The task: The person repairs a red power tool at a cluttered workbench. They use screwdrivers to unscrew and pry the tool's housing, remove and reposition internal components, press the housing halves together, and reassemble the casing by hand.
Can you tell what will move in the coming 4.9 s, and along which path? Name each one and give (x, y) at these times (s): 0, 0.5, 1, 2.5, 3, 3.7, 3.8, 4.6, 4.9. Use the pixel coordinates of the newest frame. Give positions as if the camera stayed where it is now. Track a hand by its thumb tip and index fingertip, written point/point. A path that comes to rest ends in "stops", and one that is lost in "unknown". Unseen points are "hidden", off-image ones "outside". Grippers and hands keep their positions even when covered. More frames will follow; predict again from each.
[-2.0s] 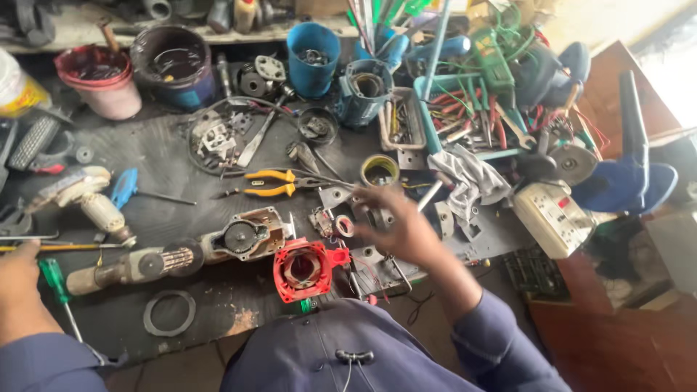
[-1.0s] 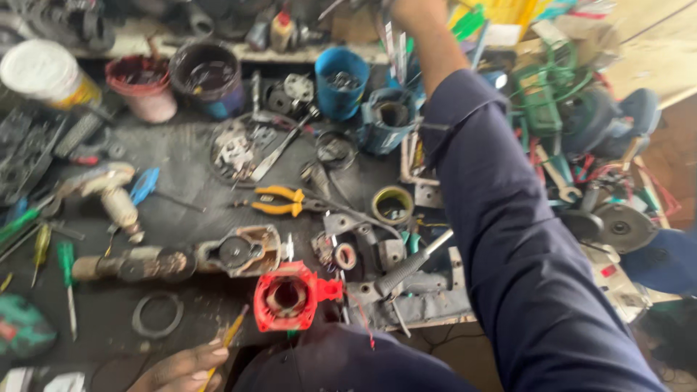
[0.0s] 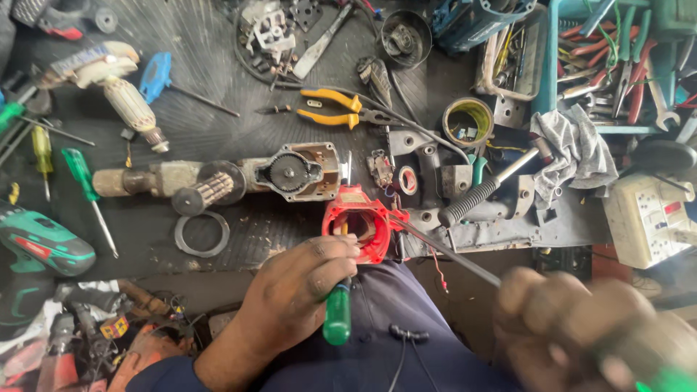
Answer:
yellow-shafted screwdriver with green handle: (340, 278) (352, 267) (350, 261) (350, 279) (344, 277) (336, 278) (339, 275) (351, 276) (349, 269)
large green-handled screwdriver: (594, 348) (524, 284) (472, 302) (421, 216) (395, 159) (471, 263) (453, 265) (434, 263) (434, 268)
left hand: (343, 284)/(346, 265) (354, 262)/(353, 242) (346, 254)/(344, 231) (355, 269)/(357, 251) (355, 265)/(354, 253) (351, 271)/(341, 249) (354, 269)/(342, 246) (345, 263)/(349, 244) (352, 252)/(348, 236)
right hand: (660, 374)/(608, 325) (578, 311)/(527, 279) (481, 326)/(449, 273) (448, 238)/(422, 189) (400, 182)/(383, 153) (486, 292)/(433, 252) (473, 298)/(434, 251) (449, 298)/(420, 250) (430, 295)/(412, 250)

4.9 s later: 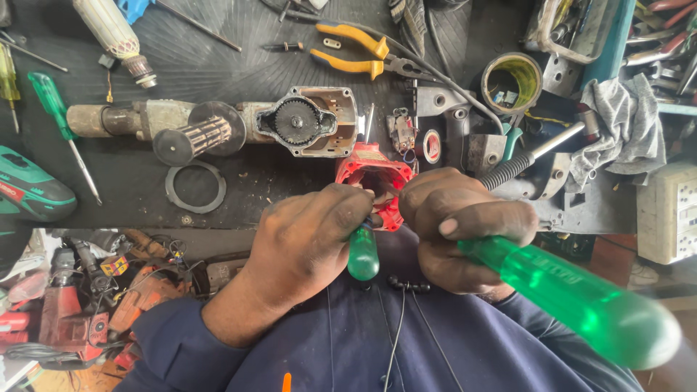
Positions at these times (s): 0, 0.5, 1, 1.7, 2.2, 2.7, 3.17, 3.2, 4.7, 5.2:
yellow-shafted screwdriver with green handle: (363, 234) (354, 225) (362, 209) (357, 218) (363, 220) (365, 220) (367, 229) (368, 231) (204, 296) (311, 246)
large green-handled screwdriver: (477, 246) (455, 235) (465, 166) (461, 227) (458, 221) (456, 225) (454, 228) (454, 228) (660, 218) (423, 163)
left hand: (367, 214)/(367, 196) (361, 224)/(359, 194) (363, 210)/(364, 181) (355, 220)/(368, 185) (348, 219)/(373, 178) (352, 214)/(380, 183) (353, 224)/(375, 200) (354, 225)/(375, 201) (177, 295)/(186, 272) (314, 255)/(321, 235)
right hand: (468, 278)/(451, 221) (474, 268)/(443, 210) (500, 190)/(460, 147) (483, 260)/(444, 209) (476, 251)/(434, 203) (464, 254)/(431, 209) (456, 258)/(430, 211) (455, 257)/(430, 211) outside (400, 184)/(420, 158)

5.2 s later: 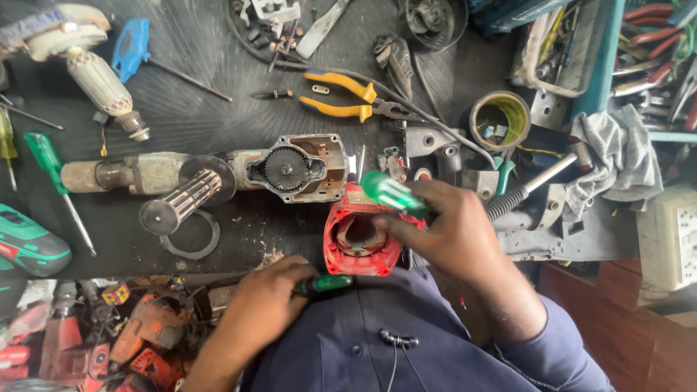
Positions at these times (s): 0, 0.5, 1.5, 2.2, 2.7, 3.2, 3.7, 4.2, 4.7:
red plastic motor housing: (363, 233) (347, 256) (336, 256) (335, 262) (334, 261) (334, 261) (335, 263) (325, 290) (348, 286)
yellow-shafted screwdriver with green handle: (305, 287) (259, 318) hidden (193, 313) (201, 296) (198, 292) (124, 334) (243, 312) (307, 262)
large green-handled screwdriver: (412, 205) (416, 260) (398, 270) (392, 271) (391, 274) (390, 274) (390, 266) (412, 237) (415, 283)
medium green-handled screwdriver with steel shaft: (352, 272) (327, 288) (265, 376) (314, 312) (320, 298) (317, 300) (208, 377) (266, 295) (322, 257)
left hand: (308, 297)/(315, 275) (305, 314)/(293, 294) outside/(235, 374) (328, 355)/(311, 312) (330, 338)/(315, 296) (326, 342)/(312, 296) (162, 353)/(142, 324) (284, 306)/(268, 283) (331, 269)/(321, 253)
right hand: (390, 226)/(408, 200) (391, 243)/(401, 237) (380, 306)/(355, 245) (374, 308)/(351, 246) (373, 310)/(348, 249) (372, 312)/(347, 250) (375, 308)/(352, 246) (375, 247)/(381, 203) (384, 280)/(395, 254)

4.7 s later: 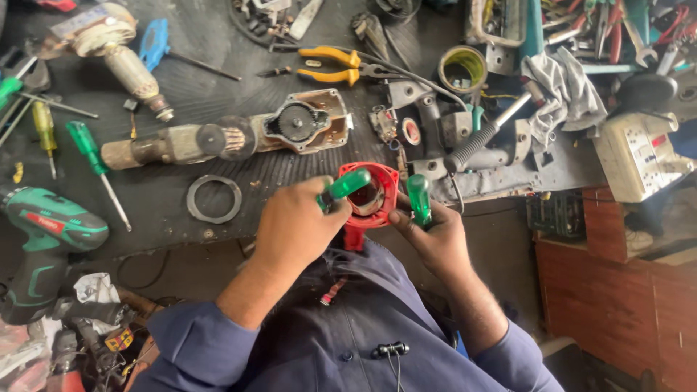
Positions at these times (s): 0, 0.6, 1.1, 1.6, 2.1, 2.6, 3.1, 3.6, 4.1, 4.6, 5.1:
red plastic motor housing: (367, 197) (378, 183) (363, 161) (364, 170) (372, 186) (372, 189) (368, 181) (371, 183) (369, 177) (352, 168) (352, 168)
yellow-shafted screwdriver with green handle: (327, 198) (236, 240) (289, 350) (312, 310) (332, 290) (313, 296) (328, 281) (336, 233) (268, 300) (356, 201) (379, 210)
large green-handled screwdriver: (420, 216) (406, 166) (411, 146) (412, 156) (414, 190) (423, 214) (413, 191) (410, 183) (412, 176) (559, 205) (463, 181)
medium green-handled screwdriver with steel shaft: (340, 188) (285, 197) (323, 292) (345, 276) (349, 263) (351, 259) (354, 256) (358, 231) (373, 221) hidden hidden
left hand: (349, 199)/(337, 191) (274, 215)/(270, 187) (324, 314)/(329, 292) (330, 299)/(358, 285) (343, 300)/(353, 281) (341, 296)/(333, 288) (354, 283)/(344, 271) (357, 232)/(344, 221) (279, 297)/(296, 282) (367, 230)/(356, 186) (370, 220)/(382, 172)
right hand: (394, 216)/(398, 197) (396, 225)/(379, 146) (373, 180)/(402, 124) (372, 191)/(396, 132) (376, 233)/(397, 158) (381, 256)/(395, 177) (381, 235)/(388, 163) (376, 222)/(388, 150) (394, 223)/(389, 155) (625, 188)/(595, 180) (482, 203)/(451, 163)

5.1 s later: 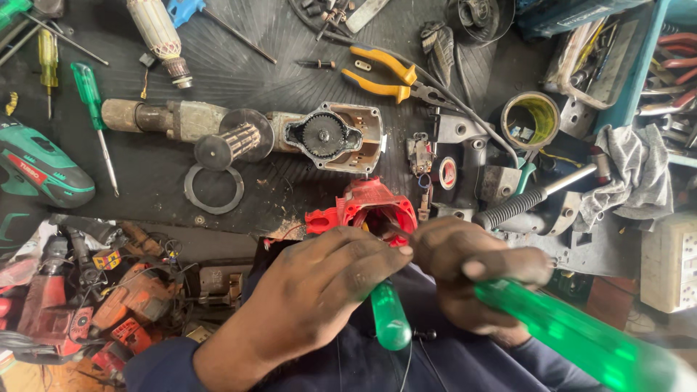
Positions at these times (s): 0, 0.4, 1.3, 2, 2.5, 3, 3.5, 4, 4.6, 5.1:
yellow-shafted screwdriver with green handle: (381, 285) (365, 256) (363, 254) (364, 252) (362, 258) (371, 256) (376, 247) (372, 244) (234, 269) (335, 267)
large green-handled screwdriver: (490, 292) (450, 251) (435, 241) (440, 245) (435, 243) (440, 235) (441, 223) (423, 214) (605, 212) (420, 219)
left hand: (368, 285)/(398, 250) (350, 255)/(371, 231) (359, 253)/(372, 230) (368, 255)/(378, 228) (365, 254)/(380, 230) (372, 260)/(385, 233) (370, 244)/(380, 224) (373, 249)/(379, 225) (206, 331)/(213, 277) (349, 274)/(345, 253)
right hand: (504, 329)/(483, 265) (442, 284)/(420, 228) (425, 272)/(412, 233) (420, 264)/(419, 233) (447, 288)/(417, 229) (462, 269)/(429, 214) (464, 253)/(427, 202) (433, 240)/(402, 203) (627, 209)/(615, 162) (392, 265)/(408, 180)

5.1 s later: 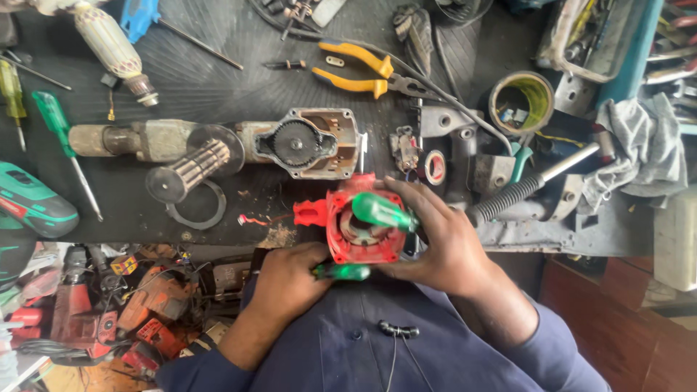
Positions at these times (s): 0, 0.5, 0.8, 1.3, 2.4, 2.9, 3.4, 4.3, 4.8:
red plastic motor housing: (365, 222) (399, 215) (538, 140) (396, 263) (366, 241) (362, 238) stops
yellow-shafted screwdriver with green handle: (325, 271) (318, 265) (306, 277) outside (204, 239) outside (17, 161) stops
large green-handled screwdriver: (403, 220) (463, 227) (593, 180) (456, 252) (422, 249) (505, 177) (494, 127) stops
medium green-handled screwdriver with steel shaft: hidden (354, 251) (367, 257) outside (16, 100) stops
dark grey ring: (196, 205) (196, 205) (196, 205) (196, 205) (196, 205) (196, 205) (198, 220) (346, 247) (376, 264)
left hand: (341, 275)/(336, 254) (341, 287)/(330, 257) (322, 301)/(318, 266) (46, 212)/(15, 216) (244, 253)/(240, 241) (72, 168)/(71, 142) (200, 247)/(193, 236) (337, 289)/(345, 275) (345, 276)/(343, 266)
right hand: (380, 266)/(389, 179) (386, 250)/(447, 178) (496, 169)/(603, 119) (404, 294)/(428, 211) (378, 269)/(407, 193) (484, 175)/(516, 132) (453, 194)/(458, 173) (383, 279)/(388, 218) (396, 264)/(398, 245)

